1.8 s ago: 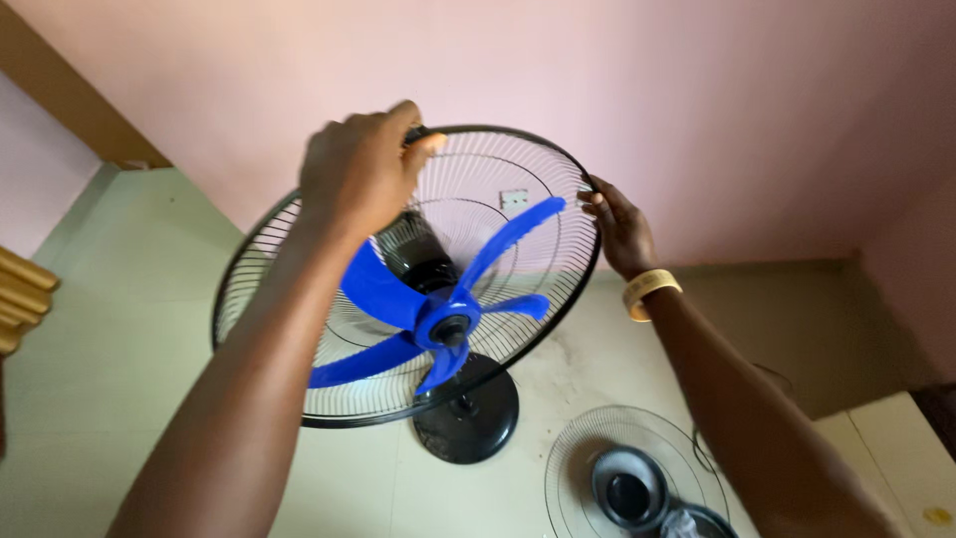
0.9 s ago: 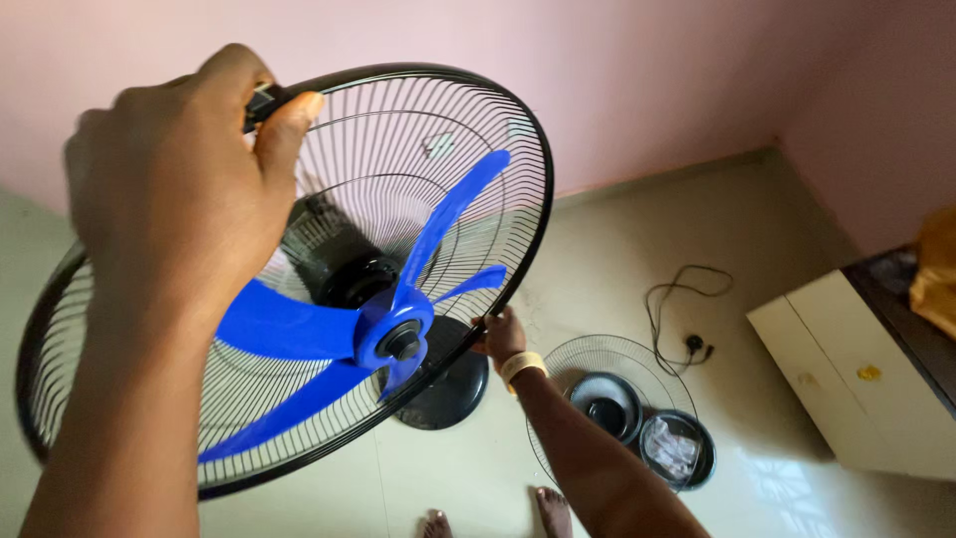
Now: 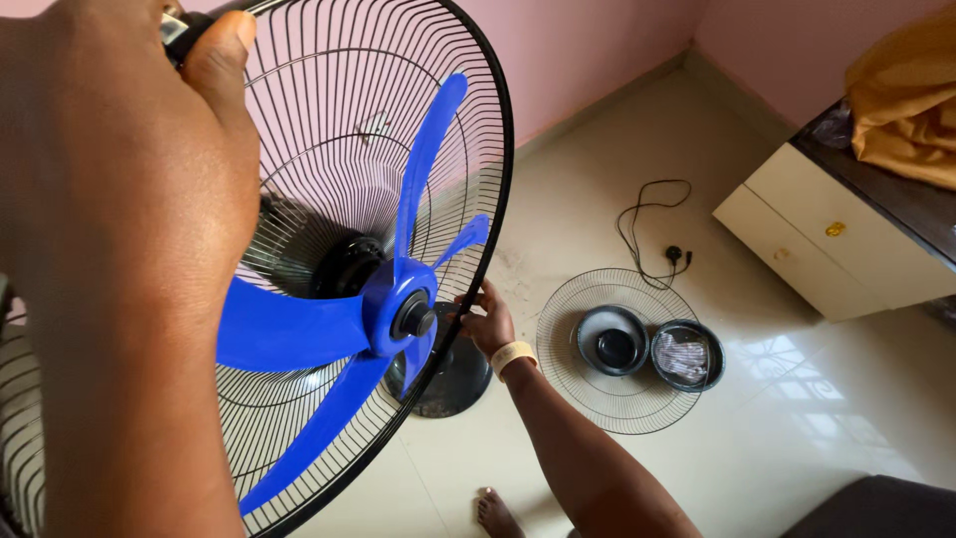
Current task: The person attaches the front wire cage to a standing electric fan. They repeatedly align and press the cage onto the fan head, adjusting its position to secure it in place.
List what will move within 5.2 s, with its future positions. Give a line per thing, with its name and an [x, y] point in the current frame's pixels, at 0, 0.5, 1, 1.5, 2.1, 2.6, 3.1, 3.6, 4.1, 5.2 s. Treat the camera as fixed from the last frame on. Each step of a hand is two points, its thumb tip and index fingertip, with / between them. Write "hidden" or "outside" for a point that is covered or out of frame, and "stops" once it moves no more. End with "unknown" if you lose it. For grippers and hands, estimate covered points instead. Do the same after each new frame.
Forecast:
black plastic fan cage rim ring: [246, 269] [259, 258] [250, 252] [280, 277] [306, 282] [301, 280] [236, 329] [270, 335] [293, 323] [335, 289]
left hand: [239, 44]/[172, 25] [237, 42]/[175, 48] [211, 40]/[163, 40] [231, 48]/[162, 54] [247, 47]/[181, 78] [242, 50]/[173, 92] [231, 74]/[168, 103] [238, 95]/[191, 116] [251, 121]/[208, 102] [195, 175]/[138, 150]
right hand: [466, 319]/[473, 275] [443, 320]/[463, 291] [435, 329]/[439, 320] [415, 382]/[434, 342] [394, 417]/[395, 411] [409, 404]/[415, 408] [493, 296]/[511, 280] [436, 48]/[434, 31] [445, 71]/[444, 49] [503, 104]/[486, 80]

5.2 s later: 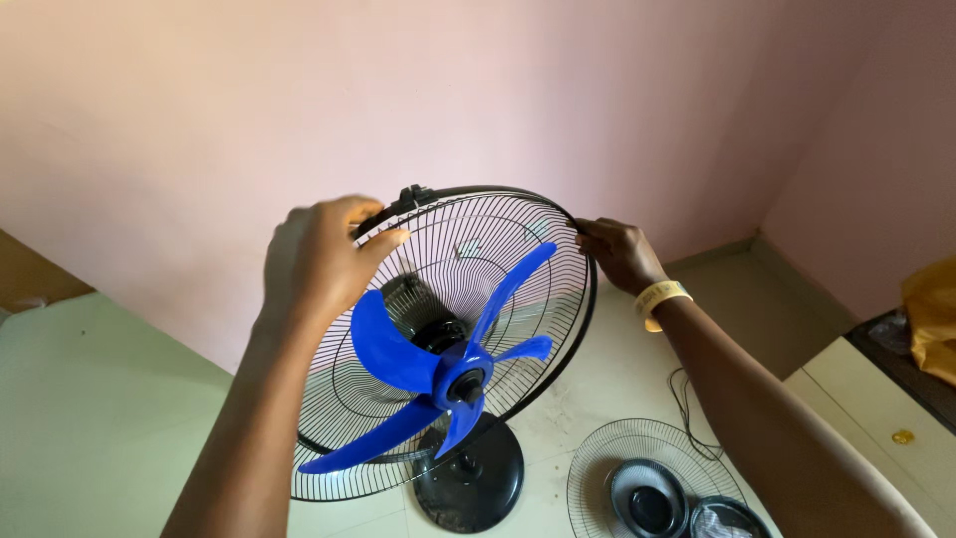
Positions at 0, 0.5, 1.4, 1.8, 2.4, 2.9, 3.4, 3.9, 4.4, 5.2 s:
black plastic fan cage rim ring: [436, 324] [419, 325] [421, 347] [439, 342] [427, 343] [431, 340] [430, 336] [435, 334] [436, 334] [440, 327]
left hand: [407, 231]/[381, 212] [378, 238]/[351, 230] [377, 245]/[364, 231] [359, 262]/[342, 245] [332, 297]/[313, 287] [279, 389]/[260, 378] [303, 465]/[297, 461] [350, 490]/[341, 485] [350, 489]/[341, 486] [421, 480]/[417, 474]
right hand: [577, 237]/[570, 220] [574, 229]/[564, 212] [498, 225]/[493, 155] [415, 231]/[391, 198] [418, 222]/[398, 199] [416, 217]/[396, 194] [412, 219]/[390, 192] [406, 222]/[383, 197] [399, 227]/[378, 203] [388, 225]/[370, 199]

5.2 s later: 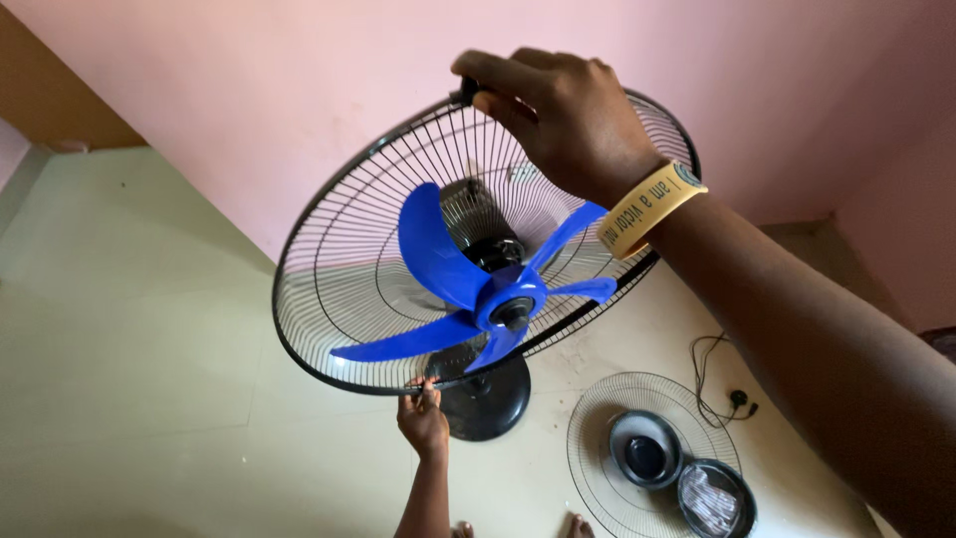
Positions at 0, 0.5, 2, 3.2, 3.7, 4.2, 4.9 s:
black plastic fan cage rim ring: [484, 242] [481, 230] [479, 232] [502, 250] [491, 241] stops
left hand: [427, 385]/[423, 380] [415, 382]/[428, 376] [434, 389]/[425, 381] [370, 189]/[350, 182] [319, 263]/[301, 253] [317, 287]/[303, 288] [321, 334]/[317, 328]
right hand: [475, 103]/[461, 66] [487, 89]/[476, 57] [492, 100]/[482, 57] [512, 111]/[498, 74] [508, 103]/[497, 67] [507, 105]/[496, 71] [498, 104]/[489, 64]

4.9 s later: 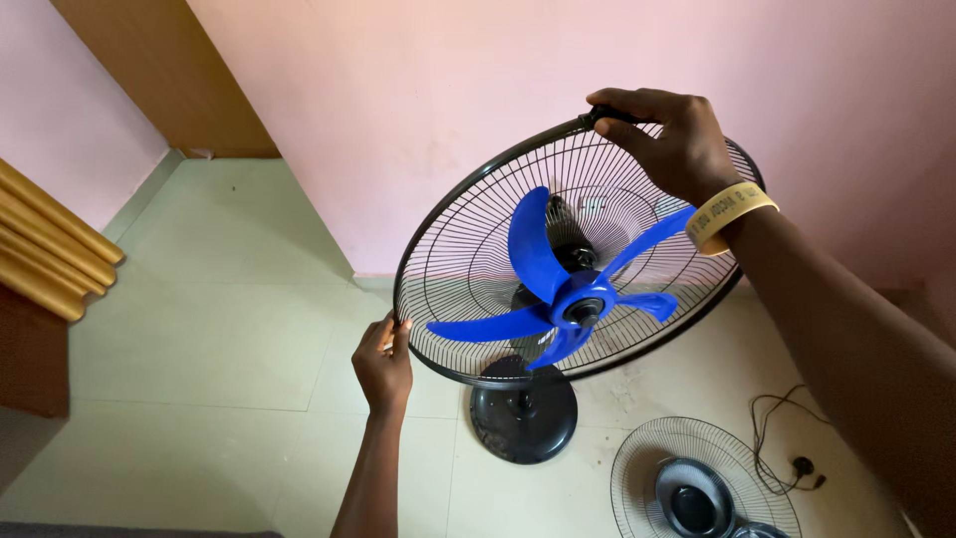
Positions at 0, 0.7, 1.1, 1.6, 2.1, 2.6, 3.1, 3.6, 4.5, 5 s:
black plastic fan cage rim ring: [577, 251] [569, 255] [572, 259] [562, 257] [556, 254] [551, 254] [542, 263] [557, 259] stops
left hand: [406, 320]/[401, 316] [406, 322]/[401, 319] [404, 320]/[400, 323] [398, 322]/[392, 323] [391, 316]/[387, 327] [392, 314]/[393, 327] [417, 375]/[414, 367] [410, 376]/[421, 375] [451, 376]/[441, 371] [471, 261]/[401, 208]
right hand: [596, 131]/[592, 99] [600, 136]/[593, 106] [635, 122]/[619, 93] [706, 141]/[695, 128] [737, 152]/[717, 146] [757, 199]/[721, 202] [753, 197]/[718, 203] [763, 198]/[728, 205] [768, 200]/[732, 208] [758, 196]/[721, 207]

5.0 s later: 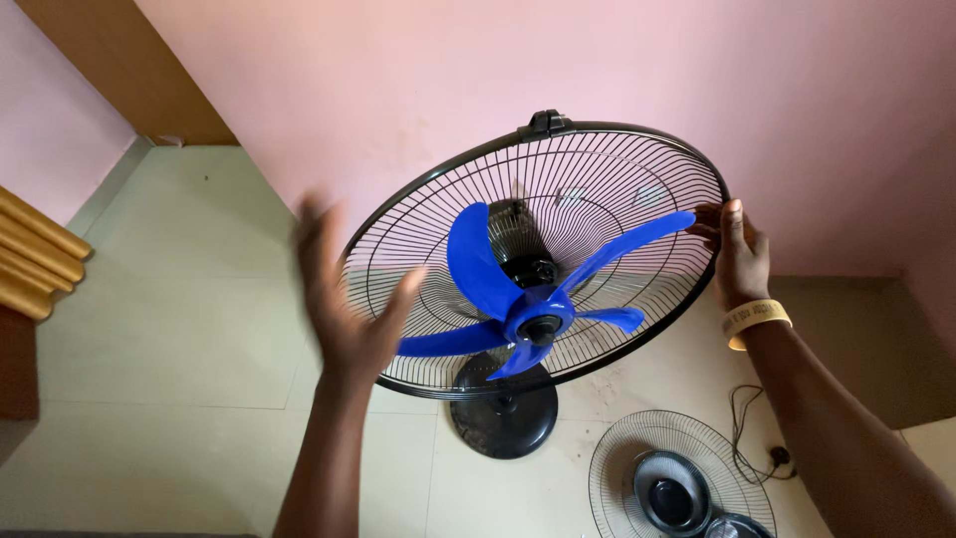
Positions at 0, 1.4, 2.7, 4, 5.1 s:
black plastic fan cage rim ring: [532, 260] [524, 279] [534, 275] [546, 273] [530, 249]
left hand: [415, 276]/[336, 219] [503, 161]/[486, 154] [368, 284]/[356, 271] [426, 373]/[437, 378] [467, 382]/[476, 380]
right hand: [736, 200]/[700, 209] [620, 147]/[616, 122] [548, 148]/[536, 135] [547, 162]/[536, 146] [544, 144]/[530, 127]

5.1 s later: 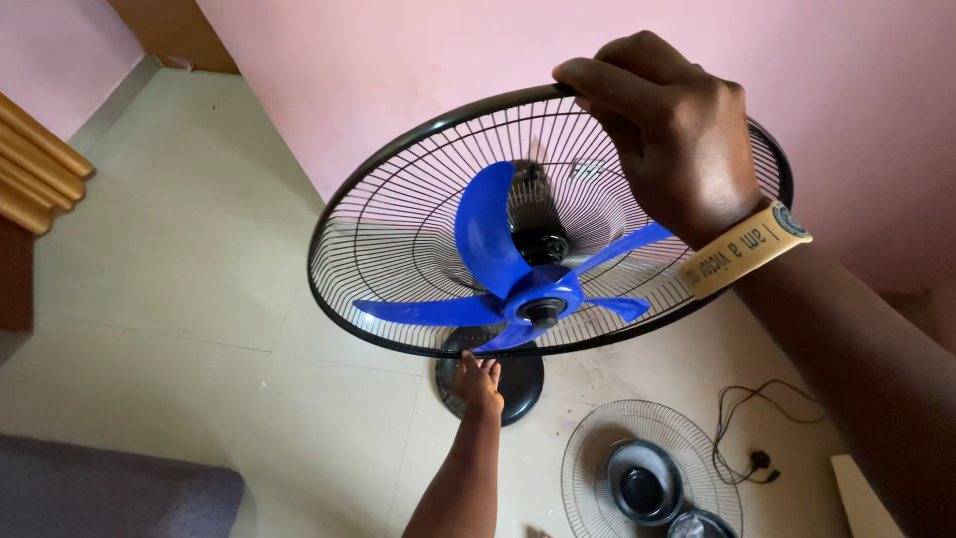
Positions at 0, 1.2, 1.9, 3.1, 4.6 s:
black plastic fan cage rim ring: [547, 221] [577, 273] [552, 242] [510, 232] [521, 225]
left hand: [462, 350]/[472, 349] [598, 148]/[623, 51] [603, 100]/[638, 64] [595, 94]/[624, 54] [616, 92]/[643, 49]
right hand: [588, 99]/[576, 78] [595, 114]/outside [754, 175]/[766, 134] [716, 248]/[695, 228] [565, 338]/[561, 326]

